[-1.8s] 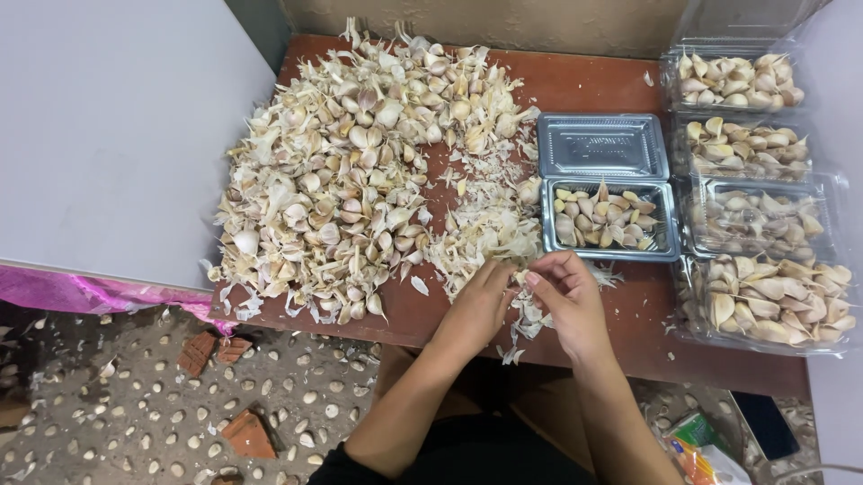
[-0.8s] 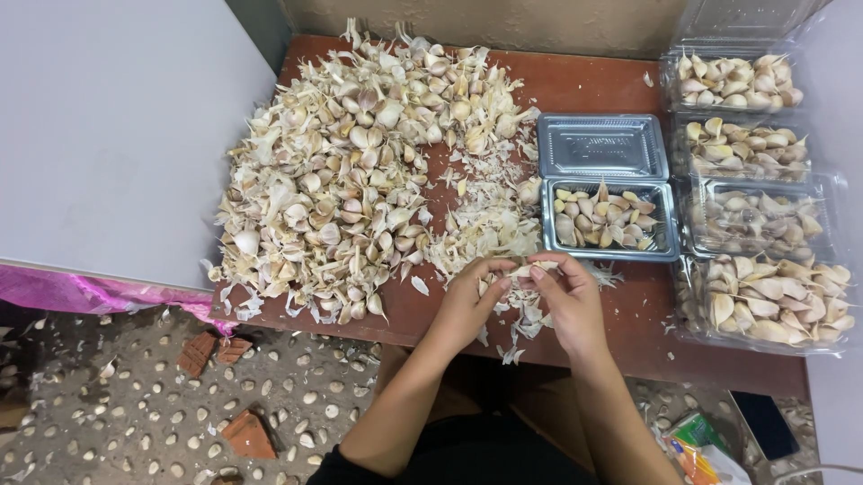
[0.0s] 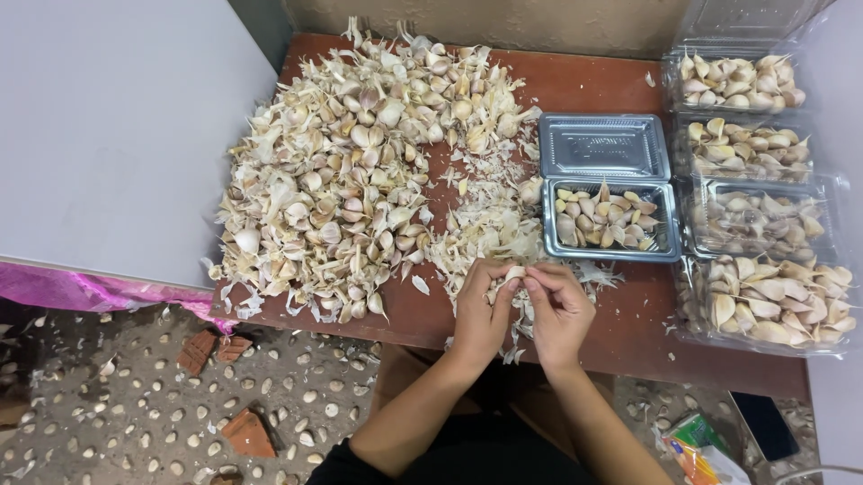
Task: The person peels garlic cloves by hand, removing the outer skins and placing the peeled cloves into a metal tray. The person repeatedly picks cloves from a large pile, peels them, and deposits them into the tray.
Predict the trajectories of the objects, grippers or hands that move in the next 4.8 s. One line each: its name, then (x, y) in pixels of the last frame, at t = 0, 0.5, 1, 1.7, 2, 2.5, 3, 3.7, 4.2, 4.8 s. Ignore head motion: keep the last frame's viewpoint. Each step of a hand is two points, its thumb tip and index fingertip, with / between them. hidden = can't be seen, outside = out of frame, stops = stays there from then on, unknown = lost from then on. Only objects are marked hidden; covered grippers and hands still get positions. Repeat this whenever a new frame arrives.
cream garlic clove: hidden hidden hidden hidden hidden (510, 282) (518, 277) (527, 282) (541, 268) (532, 271)
left hand: (513, 277)/(514, 268) (507, 271)/(517, 264) (498, 271)/(504, 262) (517, 285)/(516, 270) (502, 269)/(508, 261) (502, 266)/(503, 265) (504, 268)/(513, 272) (513, 274)/(514, 271) (511, 273)/(519, 272) (532, 280)/(523, 275)
right hand: (528, 277)/(530, 271) (534, 274)/(535, 268) (520, 286)/(521, 279) (526, 281)/(525, 266) (608, 245)/(619, 220) (506, 298)/(516, 272) (527, 282)/(525, 273) (531, 283)/(527, 270) (555, 267)/(556, 264) (544, 270)/(546, 268)

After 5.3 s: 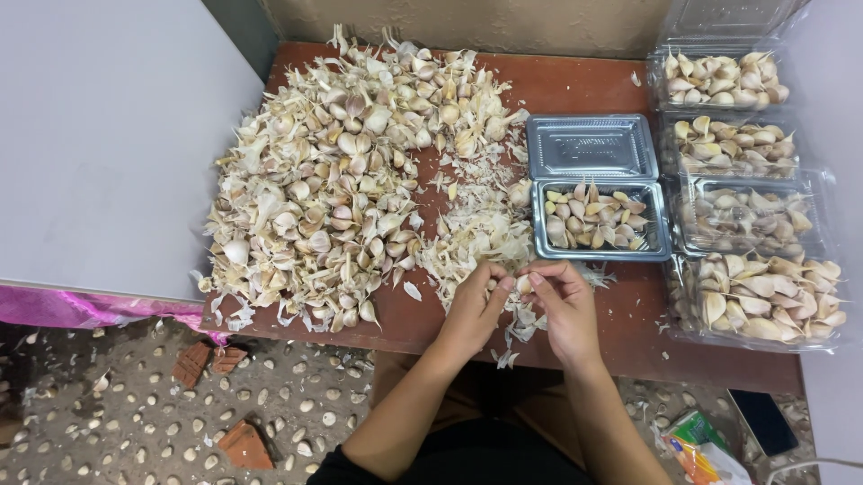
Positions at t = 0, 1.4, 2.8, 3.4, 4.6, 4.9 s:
cream garlic clove: (525, 283) (505, 280) (517, 279) hidden hidden hidden
left hand: (508, 280)/(507, 279) (495, 274)/(499, 280) (504, 275)/(503, 277) (494, 274)/(500, 263) (487, 282)/(497, 266) (484, 285)/(495, 270)
right hand: (533, 273)/(532, 271) (503, 292)/(507, 277) (522, 285)/(524, 276) (572, 256)/(572, 246) (571, 205)/(560, 199) (567, 201)/(568, 191)

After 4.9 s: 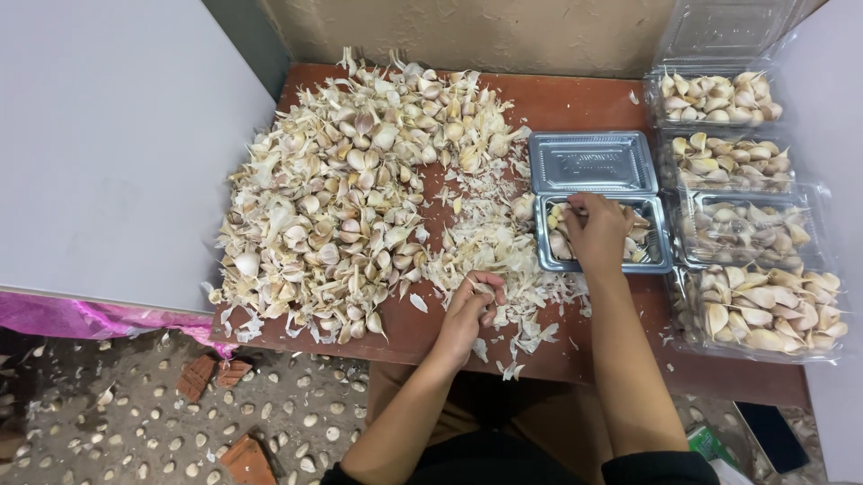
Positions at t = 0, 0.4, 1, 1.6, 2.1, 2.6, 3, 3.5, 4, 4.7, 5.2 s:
pinkish white garlic clove: (483, 287) (481, 286) (501, 281) (523, 287) (531, 285) (518, 293) (522, 295) (530, 284) (524, 290) hidden hidden
left hand: (488, 297)/(498, 282) (486, 295)/(495, 277) (501, 288)/(496, 277) (514, 290)/(511, 290) (494, 279)/(487, 275) (522, 293)/(515, 277) (517, 289)/(518, 282) (492, 272)/(494, 273) (514, 282)/(514, 301) (502, 287)/(505, 250) (513, 284)/(507, 256)
right hand: (568, 216)/(569, 206) (580, 216)/(571, 206) (508, 289)/(503, 264) (523, 290)/(518, 272) (537, 288)/(531, 269) (517, 301)/(518, 278) (512, 308)/(524, 281) (522, 294)/(533, 272) (524, 300)/(531, 279) (542, 283)/(542, 263) (515, 292)/(518, 273)

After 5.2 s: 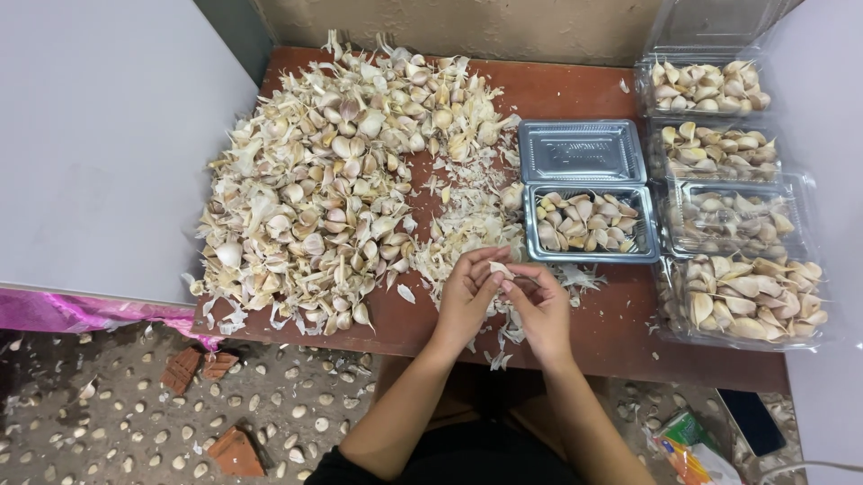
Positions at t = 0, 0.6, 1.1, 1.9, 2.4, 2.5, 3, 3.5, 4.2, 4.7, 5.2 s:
pointed ivory garlic clove: (500, 269) (508, 275) (510, 276) (512, 277) (506, 280) (506, 280) (509, 285) (506, 282) (511, 275) (515, 278) (598, 216)
left hand: (502, 274)/(496, 246) (503, 276)/(499, 269) (497, 280)/(492, 269) (504, 281)/(505, 285) (498, 287)/(495, 288) (498, 287)/(493, 289) (495, 281)/(499, 281) (483, 273)/(490, 276) (505, 276)/(501, 263) (516, 286)/(513, 264) (495, 277)/(493, 253)
right hand: (503, 283)/(507, 264) (508, 286)/(519, 276) (510, 288)/(517, 275) (517, 289)/(523, 280) (513, 293)/(519, 284) (512, 294)/(518, 285) (522, 286)/(515, 276) (518, 285)/(515, 275) (517, 286)/(522, 276) (532, 278)/(530, 267) (611, 224)/(607, 207)

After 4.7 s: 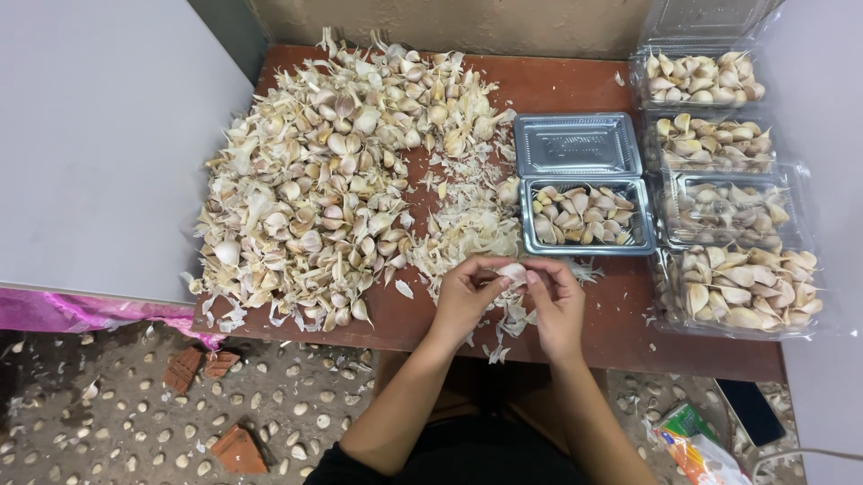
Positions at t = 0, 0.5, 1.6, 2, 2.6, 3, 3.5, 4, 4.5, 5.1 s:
pointed ivory garlic clove: (512, 272) (594, 209) hidden hidden hidden hidden hidden hidden hidden hidden
small yellowish garlic clove: hidden hidden (444, 191) (448, 187) (570, 200) hidden hidden hidden hidden hidden
plump white garlic clove: hidden hidden hidden hidden hidden hidden hidden (432, 214) (493, 222) (507, 244)
left hand: (513, 279)/(510, 258) (492, 271)/(489, 247) (460, 268)/(453, 240) (453, 267)/(448, 245) (453, 271)/(455, 256) (415, 261)/(417, 249) (392, 261)/(395, 254) (399, 260)/(402, 253) (446, 239)/(440, 224) (424, 217)/(436, 209)
right hand: (529, 272)/(527, 260) (607, 216)/(603, 200) (447, 203)/(441, 187) (450, 194)/(445, 186) (573, 203)/(569, 195) (428, 249)/(410, 227) (404, 273)/(398, 251) (414, 225)/(414, 216) (519, 207)/(494, 202) (532, 234)/(509, 224)

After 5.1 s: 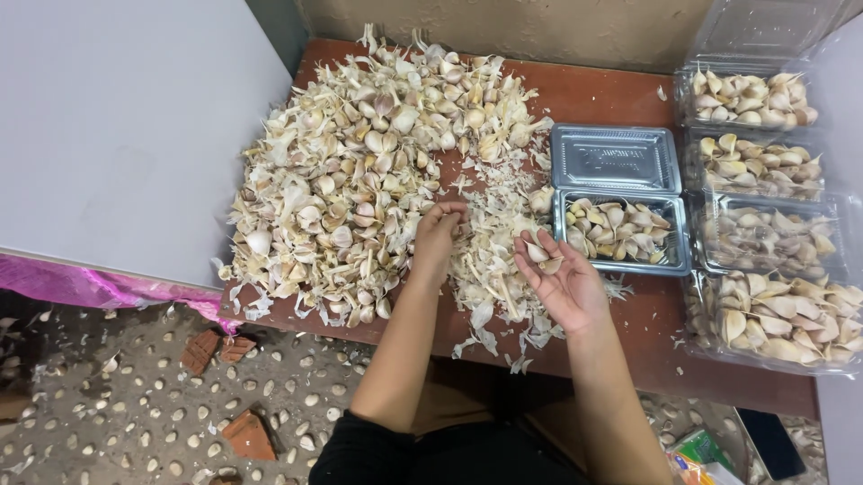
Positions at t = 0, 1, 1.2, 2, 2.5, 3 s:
plump white garlic clove: (537, 252) (520, 254) (518, 255) (513, 274) (517, 258) (512, 261)
small tan garlic clove: (550, 265) (518, 266) (512, 267) (548, 265) (615, 225) hidden
left hand: (454, 219)/(467, 212) (512, 237)/(522, 222) (513, 244)/(519, 228) (545, 266)/(548, 252) (523, 263)/(526, 232) (518, 267)/(511, 225)
right hand: (564, 243)/(540, 232) (552, 257)/(553, 220) (590, 244)/(577, 211) (564, 251)/(545, 230) (593, 238)/(610, 205) (517, 274)/(509, 247)

